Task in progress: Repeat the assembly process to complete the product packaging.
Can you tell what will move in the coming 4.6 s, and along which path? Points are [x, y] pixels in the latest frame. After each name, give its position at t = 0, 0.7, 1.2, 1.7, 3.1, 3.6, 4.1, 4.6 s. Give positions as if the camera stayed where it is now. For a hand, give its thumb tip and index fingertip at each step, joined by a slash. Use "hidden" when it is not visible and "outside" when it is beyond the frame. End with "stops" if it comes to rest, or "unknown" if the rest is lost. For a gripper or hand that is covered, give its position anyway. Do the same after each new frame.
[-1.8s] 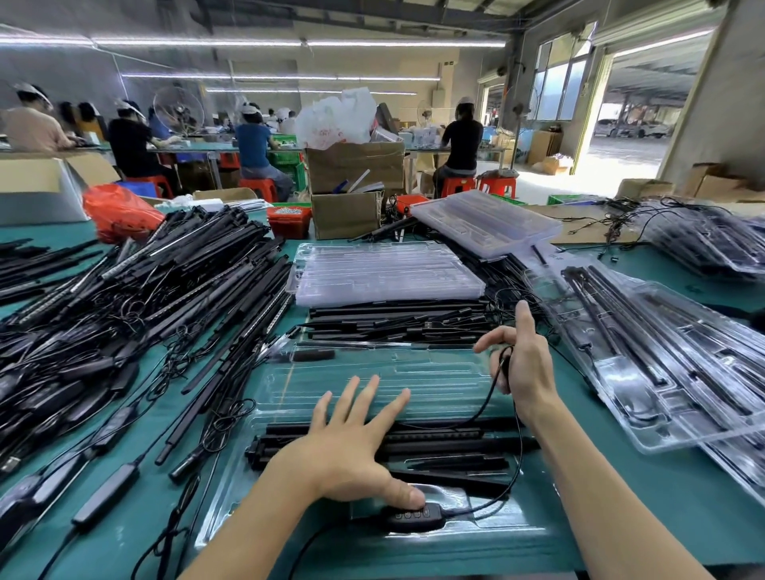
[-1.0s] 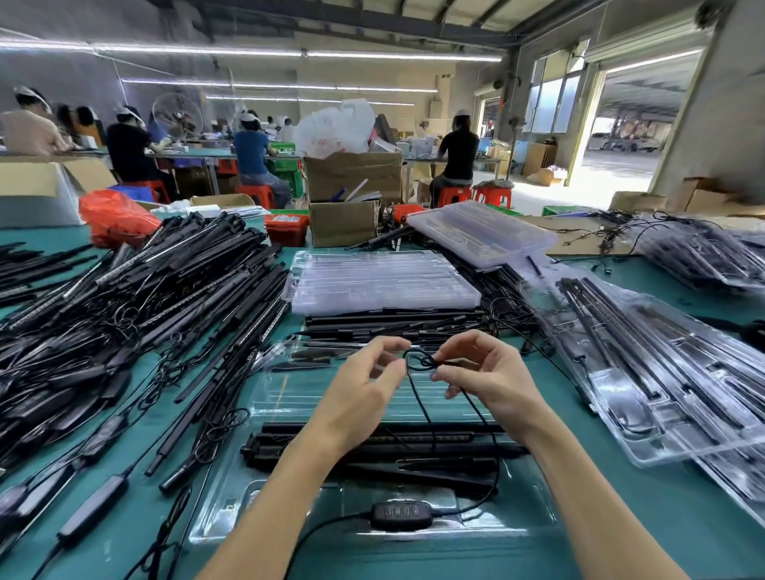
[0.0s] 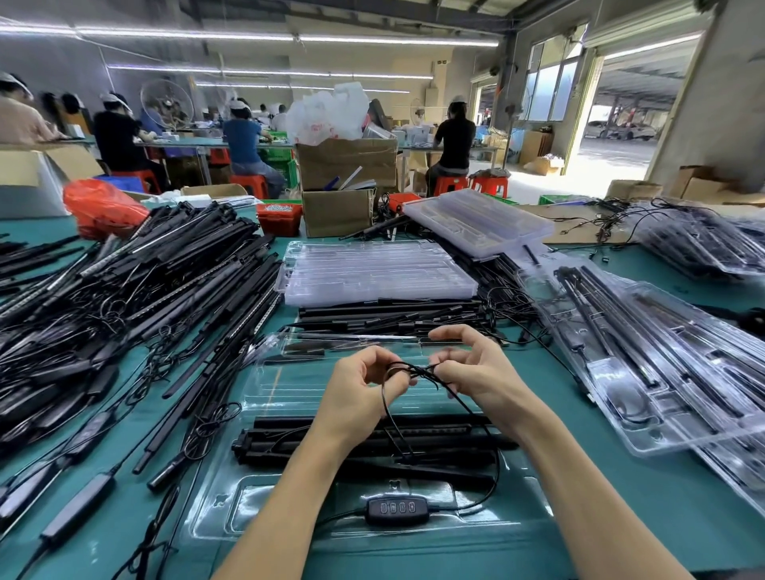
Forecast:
left hand: [408, 374]/[405, 370] [390, 367]/[392, 361] [395, 373]/[403, 362] [402, 407]/[383, 365] [360, 390]/[368, 353] stops
right hand: [433, 372]/[425, 340] [430, 370]/[426, 334] [427, 353]/[438, 363] [500, 320]/[484, 325] [459, 425]/[486, 435] [482, 391]/[487, 410] [573, 349]/[519, 349] [467, 435]/[476, 451]

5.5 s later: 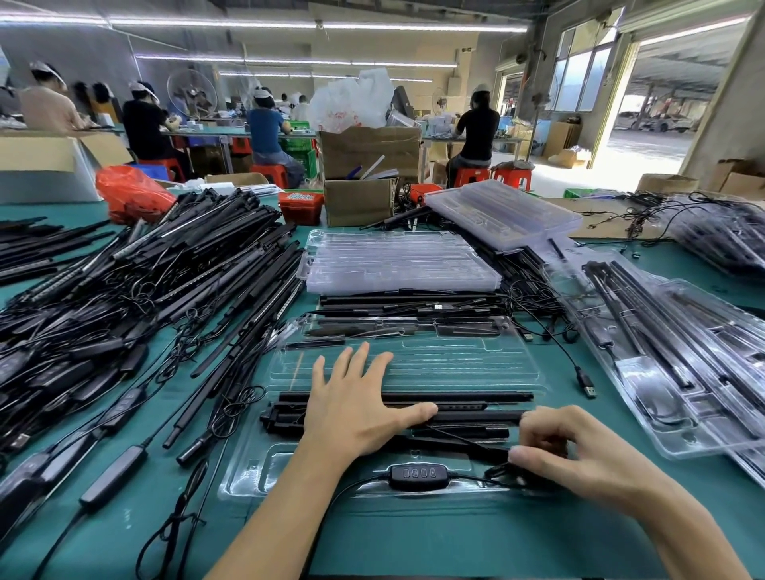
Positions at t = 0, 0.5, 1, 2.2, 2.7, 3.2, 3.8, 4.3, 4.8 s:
left hand: [434, 403]/[391, 348] [432, 405]/[390, 350] [432, 402]/[390, 349] [495, 454]/[478, 380] [495, 450]/[477, 382] [509, 476]/[478, 381] [506, 479]/[479, 382] [507, 459]/[478, 382] [510, 467]/[479, 382]
right hand: [507, 455]/[541, 469] [502, 473]/[514, 452] [491, 462]/[520, 455] [506, 484]/[521, 455] [525, 482]/[512, 454] [533, 490]/[515, 454] [543, 468]/[521, 453] [516, 479]/[525, 457] [502, 344]/[520, 345]

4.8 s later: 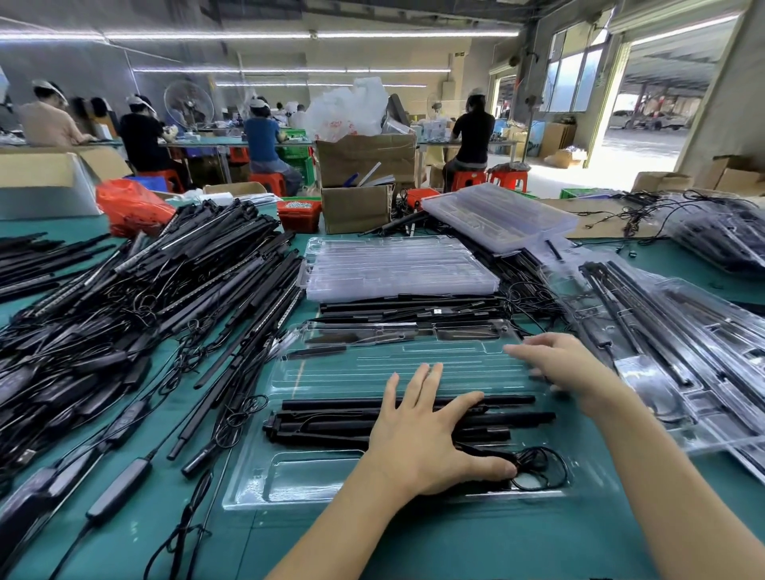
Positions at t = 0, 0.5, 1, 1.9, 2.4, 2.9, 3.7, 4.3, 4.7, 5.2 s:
clear plastic clamshell tray: [403, 409] [405, 400] [409, 398] [414, 413] [416, 444] [415, 436] [415, 427] stops
black rod lamp with cable and inline controller: [424, 437] [423, 436] [427, 437] [426, 436] [426, 436] [424, 429] [426, 421] stops
left hand: [512, 470]/[479, 386] [513, 467]/[488, 386] [514, 469]/[524, 419] [434, 345]/[403, 335] [457, 469]/[433, 439] [484, 492]/[466, 413] [475, 452]/[459, 416] [474, 453]/[459, 415] [471, 462]/[459, 412] [463, 437]/[452, 420]
right hand: [502, 347]/[519, 348] [565, 299]/[529, 333] [572, 312]/[541, 341] [603, 325]/[568, 353] [568, 325]/[564, 356] [498, 375]/[500, 383] [522, 464]/[502, 428] [521, 468]/[498, 433] [514, 459]/[497, 425] [499, 459]/[487, 424]

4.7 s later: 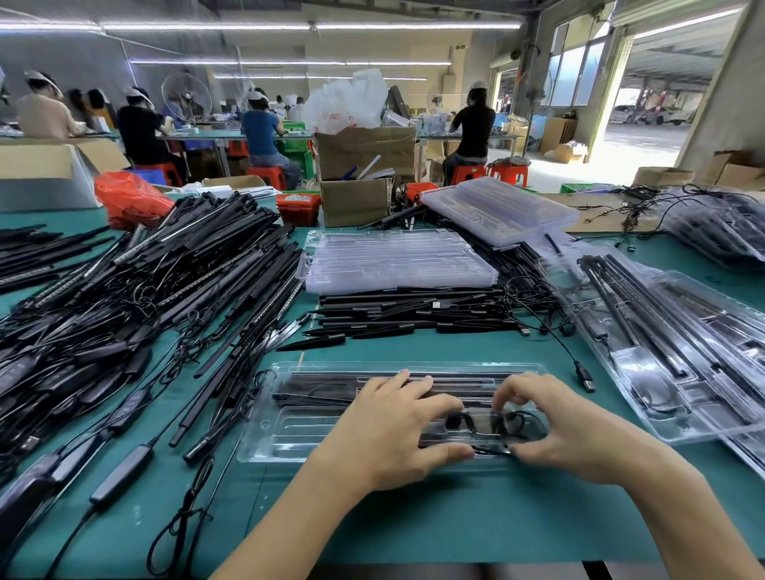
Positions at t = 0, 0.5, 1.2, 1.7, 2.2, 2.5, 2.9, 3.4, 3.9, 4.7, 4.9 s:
left hand: [469, 450]/[457, 401] [461, 425]/[451, 409] [463, 429]/[471, 391] [461, 426]/[470, 391] [436, 414]/[439, 379] [409, 414]/[421, 374] [405, 406]/[411, 370] [436, 466]/[407, 372] [437, 428]/[401, 399] stops
right hand: [511, 447]/[495, 413] [496, 447]/[485, 412] [551, 418]/[584, 439] [555, 419]/[570, 438] [552, 418]/[568, 449] [548, 404]/[579, 395] [462, 404]/[482, 404] [463, 404]/[481, 407] [481, 436]/[476, 415] [459, 430]/[481, 422] [470, 425]/[482, 421]

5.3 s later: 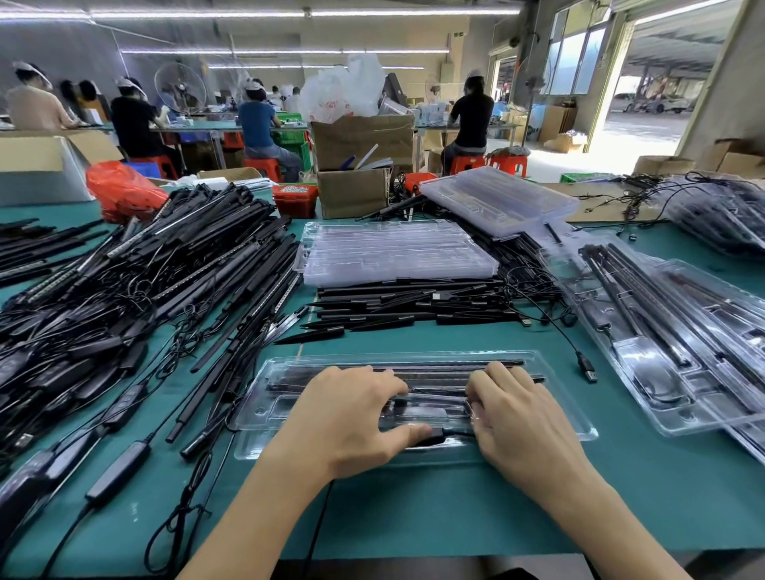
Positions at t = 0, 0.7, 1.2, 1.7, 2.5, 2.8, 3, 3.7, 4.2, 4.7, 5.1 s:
clear plastic clamshell tray: [410, 402] [413, 402] [411, 402] [438, 399] stops
black rod lamp with cable and inline controller: [417, 399] [419, 400] [417, 400] [441, 396] stops
black rod lamp with coiled cable: [234, 399] [234, 399] [234, 399] [234, 399] [234, 399] [234, 399] [234, 399] [265, 383] [225, 388] [237, 406] [237, 406]
left hand: [437, 429]/[409, 387] [432, 431]/[408, 389] [413, 406]/[415, 385] [435, 403]/[433, 356] [436, 408]/[431, 360] [455, 418]/[430, 356] [468, 419]/[437, 355] [271, 370]/[289, 366] [228, 371]/[246, 359] [342, 374]/[327, 344] [365, 372]/[354, 348]
right hand: [471, 402]/[468, 400] [490, 418]/[491, 415] [465, 441]/[493, 416] [423, 397]/[453, 381] [423, 406]/[448, 364] [422, 407]/[446, 361] [423, 409]/[447, 362] [423, 410]/[452, 382] [422, 410]/[451, 380] [421, 409]/[444, 372] [427, 405]/[443, 382]

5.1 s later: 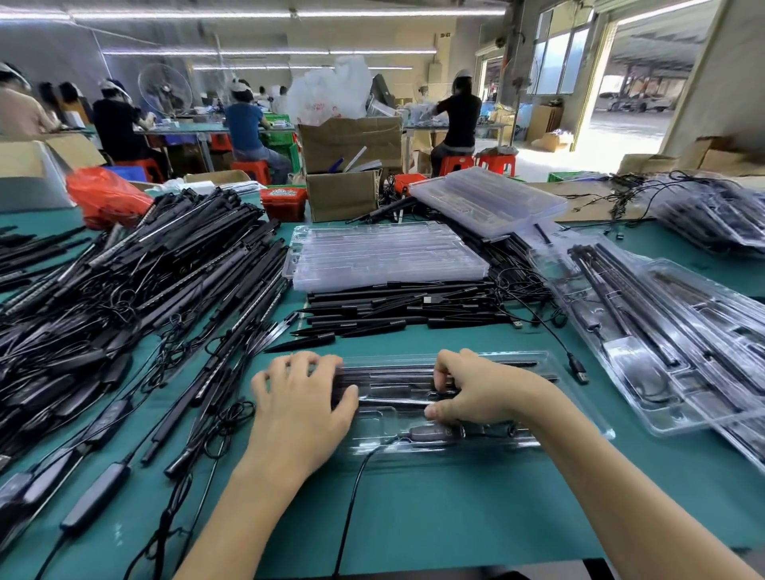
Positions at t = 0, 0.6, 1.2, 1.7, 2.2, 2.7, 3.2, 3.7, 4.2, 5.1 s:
left hand: [356, 379]/[345, 355] [431, 433]/[454, 420] [403, 425]/[445, 414] [400, 429]/[440, 415] [413, 421]/[443, 415] [411, 418]/[441, 410] [415, 418]/[438, 416] [419, 418]/[437, 419] [423, 424]/[439, 417] [432, 412]/[422, 418]
right hand: [420, 411]/[436, 388] [476, 397]/[466, 381] [525, 444]/[490, 403] [537, 441]/[499, 410] [528, 430]/[495, 400] [526, 430]/[481, 395] [529, 417]/[474, 388] [504, 419]/[474, 388] [510, 422]/[475, 386] [486, 407]/[517, 415]

